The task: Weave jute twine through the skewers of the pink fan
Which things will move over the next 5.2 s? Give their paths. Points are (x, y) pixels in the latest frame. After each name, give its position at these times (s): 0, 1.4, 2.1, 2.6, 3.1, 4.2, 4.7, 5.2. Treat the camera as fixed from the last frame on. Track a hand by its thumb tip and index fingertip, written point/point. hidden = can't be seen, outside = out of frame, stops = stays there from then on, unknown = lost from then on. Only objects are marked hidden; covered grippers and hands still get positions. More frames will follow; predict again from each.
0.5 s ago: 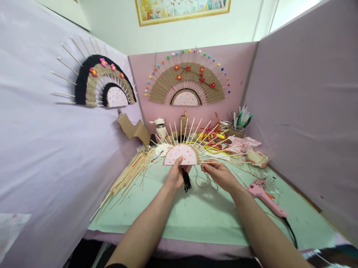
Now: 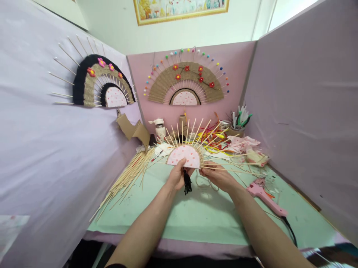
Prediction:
pink fan with wooden skewers and black tassel: (185, 156) (202, 144) (175, 152) (180, 154) (180, 153) (184, 157) (188, 159) (182, 156)
loose strand of jute twine: (208, 179) hidden (204, 168) (202, 168) (203, 170) (208, 177) (210, 176) (213, 172)
left hand: (186, 159)/(187, 155) (200, 144)/(202, 141) (177, 152)/(178, 150) (181, 154)/(183, 155) (181, 154)/(183, 155) (187, 163)/(194, 160) (190, 165)/(201, 166) (185, 162)/(193, 161)

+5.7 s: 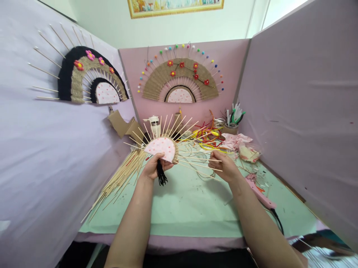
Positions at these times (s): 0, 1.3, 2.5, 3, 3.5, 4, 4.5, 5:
pink fan with wooden skewers and black tassel: (161, 148) (168, 152) (192, 170) (188, 166) (186, 165) (172, 155) (160, 152) (163, 154)
loose strand of jute twine: (206, 167) (207, 159) (215, 160) (214, 161) (213, 160) (211, 159) (207, 157) (207, 157)
left hand: (165, 155)/(170, 150) (171, 160)/(179, 158) (197, 185)/(206, 173) (196, 178)/(204, 171) (195, 176)/(202, 169) (182, 163)/(187, 157) (167, 159)/(173, 151) (168, 162)/(174, 153)
right hand: (213, 151)/(214, 157) (212, 151)/(214, 154) (213, 149)/(214, 152) (215, 148)/(216, 152) (218, 148)/(218, 151) (220, 147)/(222, 149) (226, 147)/(226, 147) (228, 146)/(229, 146)

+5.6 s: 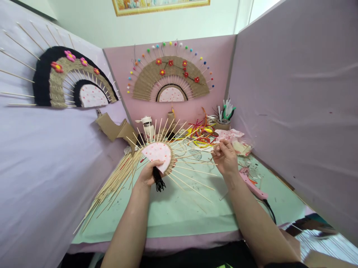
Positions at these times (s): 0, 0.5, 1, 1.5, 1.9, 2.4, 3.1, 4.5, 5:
pink fan with wooden skewers and black tassel: (158, 156) (163, 159) (176, 173) (162, 192) (160, 191) (167, 187) stops
ball of jute twine: hidden hidden (158, 138) (158, 138) (158, 138) (158, 138) (160, 137) (199, 14) (179, 43)
loose strand of jute twine: (199, 154) (198, 158) (191, 149) (190, 151) (189, 152) (191, 157) (187, 159) (198, 161) (197, 162)
left hand: (163, 163)/(168, 154) (164, 168)/(175, 161) (175, 185)/(188, 178) (165, 200)/(175, 195) (163, 190)/(167, 191) (167, 199)/(171, 207) (159, 140)/(164, 135) (204, 26)/outside unknown
right hand: (219, 144)/(221, 141) (208, 147)/(210, 147) (194, 145)/(198, 145) unknown

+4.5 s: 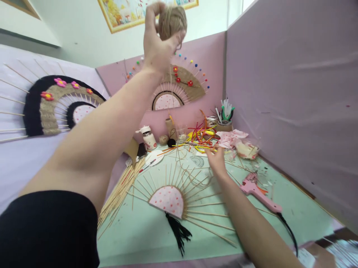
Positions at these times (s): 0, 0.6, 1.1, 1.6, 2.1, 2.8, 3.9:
ball of jute twine: (172, 24) (157, 56) (145, 80) (138, 98) (151, 123) (158, 145) (155, 149)
loose strand of jute twine: (199, 170) (197, 172) (189, 177) (188, 169) (187, 169) (194, 173) (192, 177)
right hand: (202, 151)/(207, 145) (208, 145)/(210, 139) (180, 103)/(179, 111) (174, 128)/(176, 134) (161, 140)/(163, 142) (170, 140)/(169, 141) (180, 205)/(174, 193)

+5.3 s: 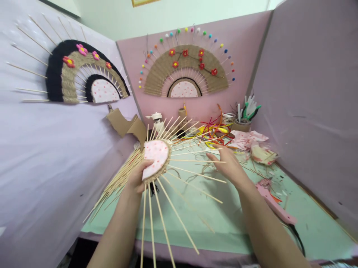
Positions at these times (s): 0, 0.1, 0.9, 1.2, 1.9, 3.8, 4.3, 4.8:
pink fan with wooden skewers and black tassel: (156, 158) (165, 155) (180, 161) (178, 163) (174, 161) stops
loose strand of jute twine: (202, 170) (202, 170) (200, 170) (200, 169) (209, 166) (228, 163) (210, 167) (208, 166)
left hand: (154, 162)/(160, 153) (164, 159)/(171, 152) (178, 165)/(184, 160) (178, 170)/(186, 162) (177, 167)/(183, 158) stops
right hand: (208, 154)/(209, 147) (198, 159)/(195, 152) (192, 164)/(192, 167) (193, 163)/(191, 168) (283, 151)/(292, 150) outside (297, 136)/(288, 142) (284, 144)/(297, 140)

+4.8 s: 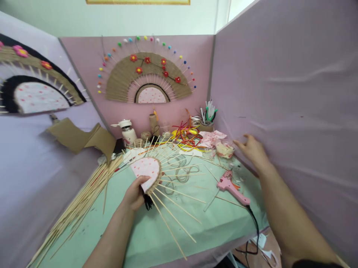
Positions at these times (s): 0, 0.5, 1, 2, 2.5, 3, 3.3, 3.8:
pink fan with wooden skewers and black tassel: (147, 172) (143, 175) (149, 178) (123, 173) (135, 180) (150, 185) (143, 184) (133, 176)
loose strand of jute twine: (182, 170) (172, 172) (172, 179) (173, 169) (180, 170) (182, 165) stops
left hand: (150, 178)/(156, 169) (143, 185)/(155, 173) (149, 189)/(161, 175) (123, 183)/(134, 166) (130, 191)/(146, 177) (144, 201)/(165, 180) (138, 200)/(159, 177) (133, 186)/(145, 168)
right hand: (236, 141)/(243, 136) (164, 181)/(162, 167) (167, 174)/(174, 180) (187, 158)/(187, 155) (177, 160)/(180, 158) (180, 155)/(182, 155) (181, 155)/(185, 154) (194, 151)/(196, 147)

